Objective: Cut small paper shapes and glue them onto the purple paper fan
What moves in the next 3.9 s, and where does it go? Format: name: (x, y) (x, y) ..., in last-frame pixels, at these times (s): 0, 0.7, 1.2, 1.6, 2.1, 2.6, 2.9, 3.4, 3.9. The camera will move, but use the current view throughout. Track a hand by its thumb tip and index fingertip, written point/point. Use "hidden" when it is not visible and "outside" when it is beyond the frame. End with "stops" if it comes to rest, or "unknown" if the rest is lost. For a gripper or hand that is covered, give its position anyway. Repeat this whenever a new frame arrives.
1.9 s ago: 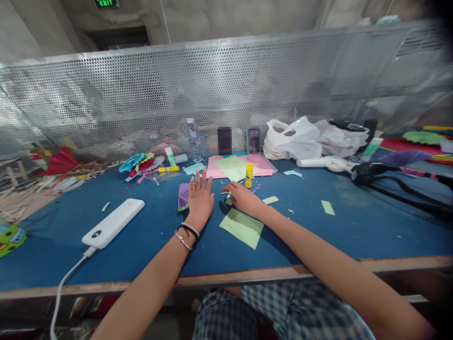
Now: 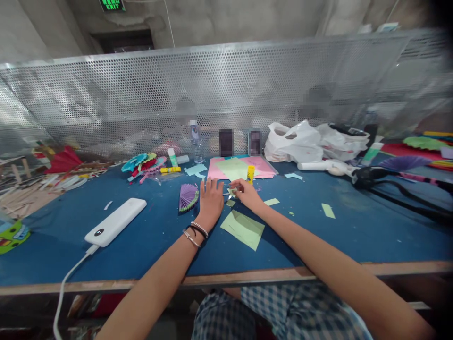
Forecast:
small metal scissors: (231, 194) (232, 193) (232, 192) (232, 193) (233, 194) (233, 192) (239, 189) (236, 190) (235, 189)
left hand: (221, 192)/(224, 184) (224, 184)/(227, 182) (227, 184)/(228, 180) (228, 185)/(230, 181) (230, 185)/(232, 182) (220, 180)/(224, 183) (224, 181)/(233, 191) (227, 185)/(233, 187) (234, 188)/(236, 184)
right hand: (235, 192)/(231, 186) (234, 192)/(228, 181) (237, 190)/(230, 179) (236, 191)/(232, 182) (236, 192)/(235, 185) (234, 184)/(237, 178) (233, 187)/(232, 185) (231, 185)/(234, 178) (233, 185)/(237, 176)

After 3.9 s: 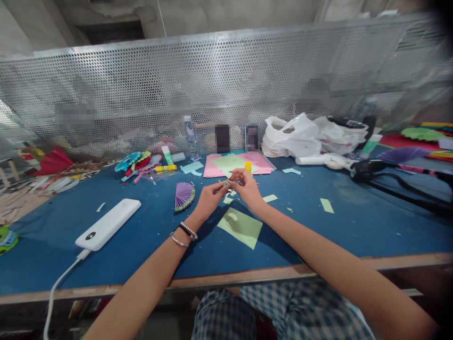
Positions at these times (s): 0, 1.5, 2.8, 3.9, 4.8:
right hand: (229, 183)/(233, 173) (229, 182)/(231, 176) (231, 175)/(231, 183) (230, 177)/(230, 189) (229, 177)/(232, 190)

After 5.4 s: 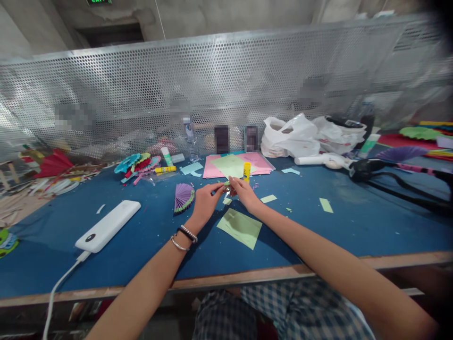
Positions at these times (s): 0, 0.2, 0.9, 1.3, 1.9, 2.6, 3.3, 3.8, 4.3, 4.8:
small metal scissors: (229, 189) (229, 189) (227, 190) (227, 191) (226, 192) (227, 191) (222, 196) (225, 195) stops
small green paper piece: (226, 184) (226, 184) (225, 185) (225, 185) (224, 186) (224, 184) (218, 189) (222, 191) stops
left hand: (225, 187)/(226, 185) (225, 188)/(227, 186) (224, 187)/(223, 197) (224, 188)/(224, 196) (223, 188)/(223, 195) (225, 188)/(224, 197) (219, 184)/(219, 190) (224, 187)/(224, 196) (226, 187)/(225, 198) (222, 184)/(221, 199)
right hand: (230, 177)/(232, 191) (230, 177)/(233, 191) (227, 182)/(230, 194) (227, 182)/(229, 194) (226, 183)/(227, 195) (227, 183)/(230, 193) (220, 195)/(221, 196) (223, 192)/(226, 197) (225, 186)/(228, 195) (226, 183)/(228, 195)

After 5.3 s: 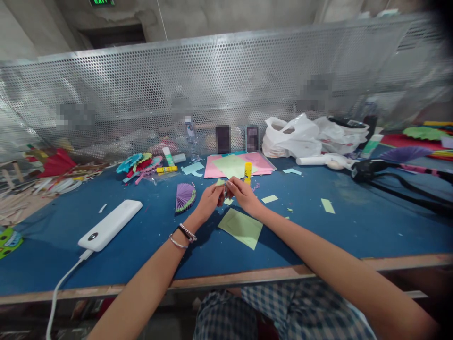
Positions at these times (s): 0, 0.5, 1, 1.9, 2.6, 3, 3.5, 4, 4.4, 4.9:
small green paper piece: (221, 183) (215, 188) (217, 192) (217, 184) (221, 184) (222, 184) (225, 188) stops
left hand: (223, 183)/(223, 196) (224, 184)/(221, 196) (226, 190)/(221, 203) (220, 183)/(227, 194) (222, 183)/(227, 190) (222, 183)/(228, 191) (226, 186)/(231, 192) (223, 182)/(232, 192) (222, 184)/(222, 197) (221, 186)/(221, 195)
right hand: (229, 183)/(228, 192) (226, 188)/(224, 181) (225, 192)/(217, 188) (228, 189)/(225, 190) (227, 189)/(223, 187) (227, 187)/(225, 188) (225, 189)/(228, 187) (226, 185)/(229, 186) (225, 188)/(227, 188) (226, 183)/(228, 194)

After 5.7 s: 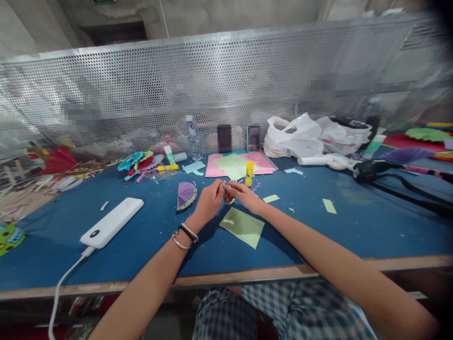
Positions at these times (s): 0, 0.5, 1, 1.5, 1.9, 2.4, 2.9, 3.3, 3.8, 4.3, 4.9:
left hand: (224, 185)/(223, 194) (225, 184)/(224, 194) (225, 182)/(223, 193) (227, 184)/(227, 196) (225, 181)/(232, 188) (226, 184)/(229, 183) (227, 184)/(229, 182) (227, 186)/(230, 183) (229, 187)/(230, 185) (230, 186)/(231, 188) (231, 188)/(234, 192)
right hand: (226, 187)/(227, 196) (227, 189)/(229, 197) (227, 193)/(230, 182) (229, 189)/(228, 188) (234, 181)/(230, 184) (232, 182)/(229, 182) (230, 183)/(230, 183) (229, 183)/(228, 181) (229, 181)/(230, 185) (229, 182)/(228, 185) (228, 184)/(231, 188)

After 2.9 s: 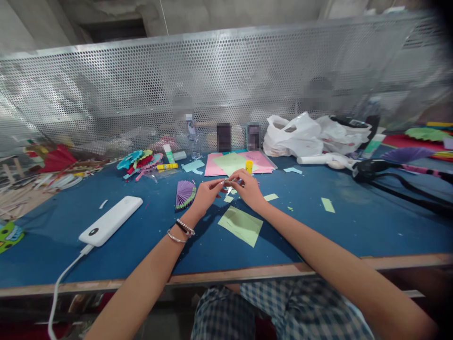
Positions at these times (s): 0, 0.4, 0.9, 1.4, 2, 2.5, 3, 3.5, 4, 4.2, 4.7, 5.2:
small green paper piece: (226, 181) (227, 181) (227, 183) (227, 184) (228, 184) (220, 181) (214, 178) (211, 176) (207, 175) stops
left hand: (225, 183)/(228, 181) (225, 185)/(229, 182) (228, 186)/(229, 183) (229, 185)/(230, 187) (230, 186)/(233, 191) (222, 180)/(221, 187) (217, 177)/(215, 185) (213, 176)/(213, 178) (206, 173)/(208, 178) stops
right hand: (229, 181)/(229, 182) (228, 181)/(227, 180) (228, 180)/(229, 184) (228, 180)/(227, 184) (227, 183)/(230, 187) (232, 185)/(227, 182) (235, 193)/(227, 189) (235, 194)/(232, 193) (237, 194)/(231, 189) (238, 195)/(232, 190) stops

